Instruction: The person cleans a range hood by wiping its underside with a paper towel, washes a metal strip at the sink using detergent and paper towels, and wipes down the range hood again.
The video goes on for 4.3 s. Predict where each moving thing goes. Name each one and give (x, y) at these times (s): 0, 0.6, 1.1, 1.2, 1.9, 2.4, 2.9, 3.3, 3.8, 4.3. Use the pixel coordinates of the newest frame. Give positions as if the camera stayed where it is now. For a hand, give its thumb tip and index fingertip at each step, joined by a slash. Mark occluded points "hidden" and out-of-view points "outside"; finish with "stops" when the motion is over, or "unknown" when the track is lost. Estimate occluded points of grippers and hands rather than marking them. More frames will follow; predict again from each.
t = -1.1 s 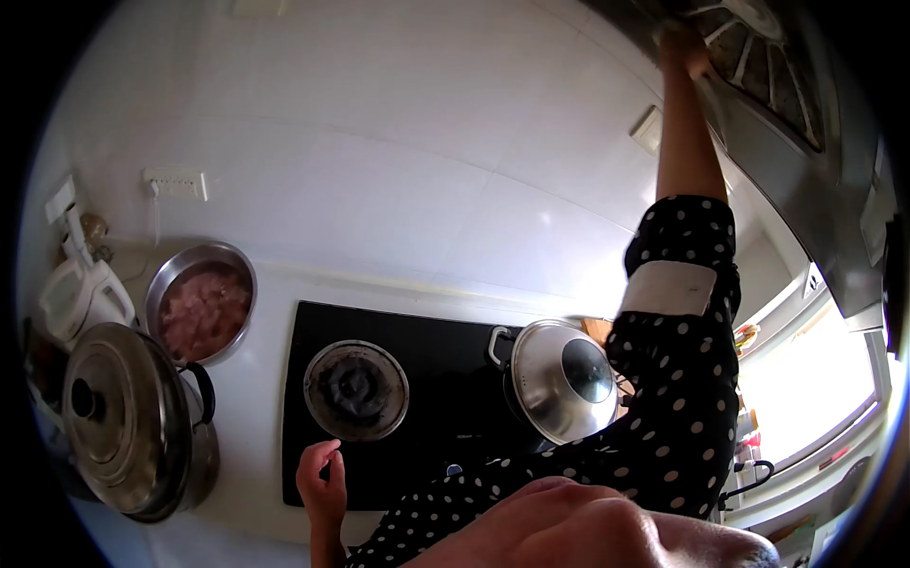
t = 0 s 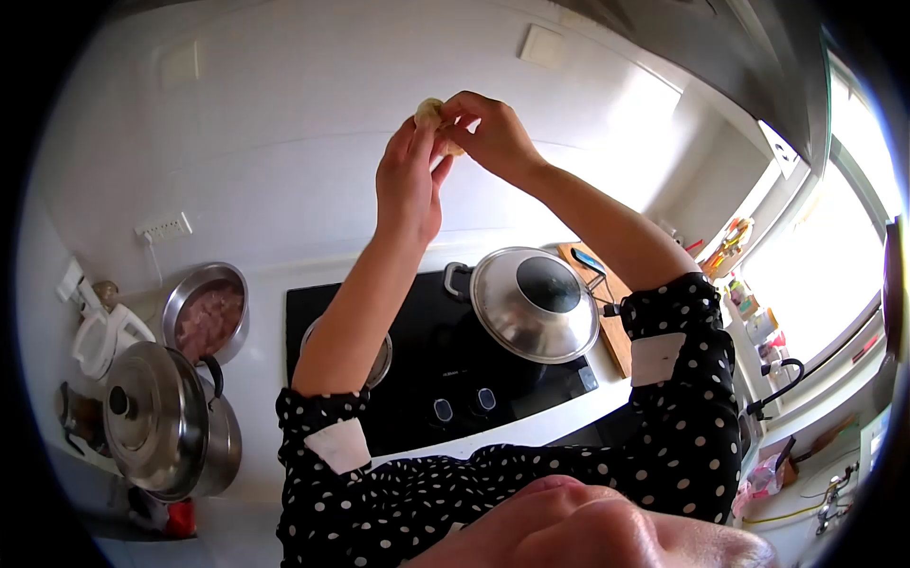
crumpled paper towel: (435, 122) outside outside outside outside outside outside outside outside outside
left hand: (426, 121)/(427, 113) outside outside outside outside outside outside outside outside outside
right hand: (446, 129)/(446, 117) (699, 268)/(700, 251) (680, 348)/(677, 342) (677, 342)/(673, 336) (625, 375)/(624, 371) (617, 378)/(620, 367) (630, 380)/(635, 379) (627, 381)/(625, 384) (633, 376)/(632, 373) (628, 377)/(626, 378)

